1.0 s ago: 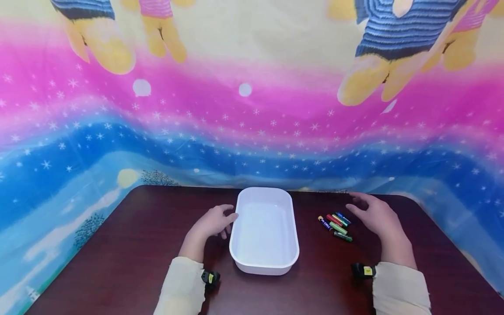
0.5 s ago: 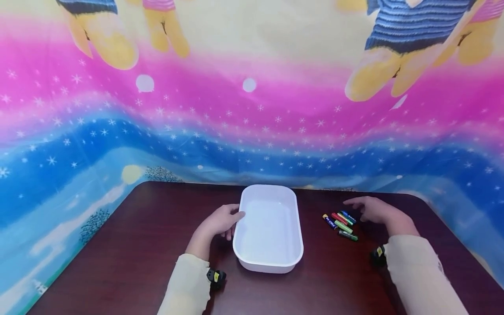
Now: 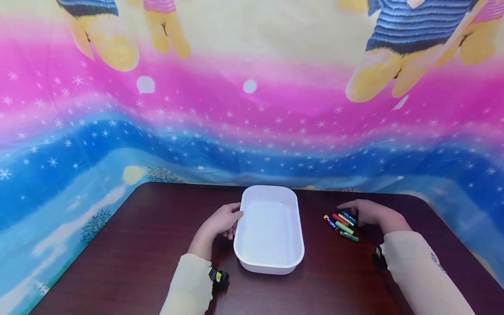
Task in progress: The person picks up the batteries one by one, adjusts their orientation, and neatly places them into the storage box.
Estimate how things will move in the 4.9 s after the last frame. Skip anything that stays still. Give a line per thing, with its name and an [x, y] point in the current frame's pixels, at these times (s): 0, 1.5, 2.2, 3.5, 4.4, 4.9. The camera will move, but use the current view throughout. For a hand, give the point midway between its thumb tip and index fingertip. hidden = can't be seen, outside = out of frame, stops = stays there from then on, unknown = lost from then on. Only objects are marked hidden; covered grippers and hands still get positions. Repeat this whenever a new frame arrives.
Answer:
blue battery: [350, 217] [344, 204] [325, 202] [299, 182] [280, 182] [268, 188]
right hand: [353, 216] [346, 205] [327, 200] [302, 183] [282, 181] [271, 187]

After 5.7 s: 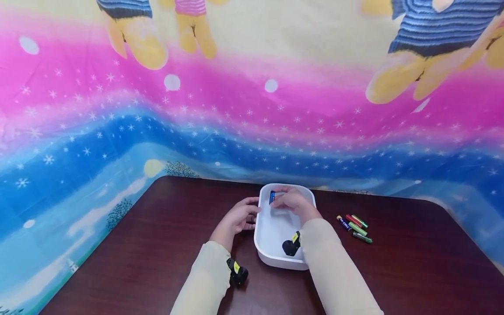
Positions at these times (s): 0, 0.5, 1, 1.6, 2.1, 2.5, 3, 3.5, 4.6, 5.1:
blue battery: [272, 198] [268, 206] [267, 208] stops
right hand: [275, 198] [270, 207] [269, 210] [269, 210] [270, 207] [269, 208] [271, 208] [274, 199] [345, 186] [360, 199]

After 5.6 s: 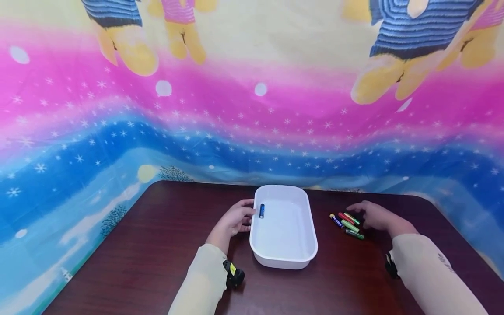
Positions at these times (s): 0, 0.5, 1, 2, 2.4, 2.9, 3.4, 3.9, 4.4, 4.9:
green and yellow battery: [352, 218] [351, 218] [352, 218] [350, 193] [339, 187] [320, 182] [307, 177] [291, 181] [278, 189] [279, 191]
right hand: [361, 219] [357, 219] [358, 220] [352, 194] [341, 188] [321, 183] [309, 178] [293, 183] [280, 190] [281, 192]

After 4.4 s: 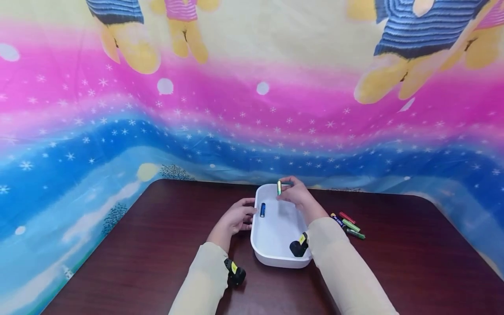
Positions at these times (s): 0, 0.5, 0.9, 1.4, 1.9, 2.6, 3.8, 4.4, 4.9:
green and yellow battery: [280, 188] [280, 190] [274, 193] [271, 199] [268, 208] stops
right hand: [281, 189] [282, 191] [276, 194] [273, 201] [269, 211] [269, 213] [272, 210] [304, 181] [343, 202]

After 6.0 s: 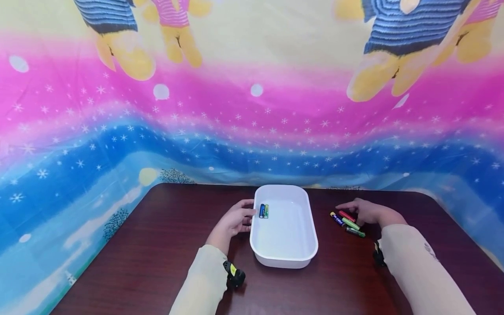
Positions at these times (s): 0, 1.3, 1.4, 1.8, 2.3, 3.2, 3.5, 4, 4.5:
red battery: [346, 216] [346, 196] [344, 194] [332, 186] [311, 180] [287, 179] [282, 181] [276, 188] [275, 195]
right hand: [353, 218] [349, 198] [346, 196] [334, 188] [314, 182] [291, 180] [286, 181] [280, 188] [278, 195]

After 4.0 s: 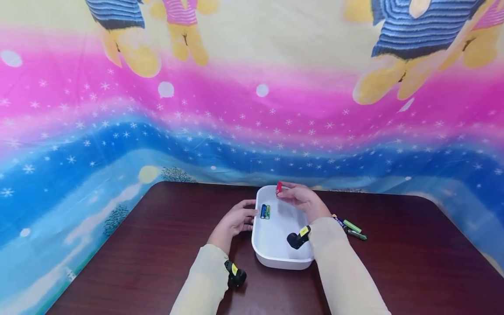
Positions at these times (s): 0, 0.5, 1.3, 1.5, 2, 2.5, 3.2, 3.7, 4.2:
red battery: [279, 189] [277, 195] [275, 207] [274, 208] stops
right hand: [282, 189] [280, 196] [276, 211] [276, 213] [274, 214] [275, 214] [272, 212] [274, 213] [277, 212]

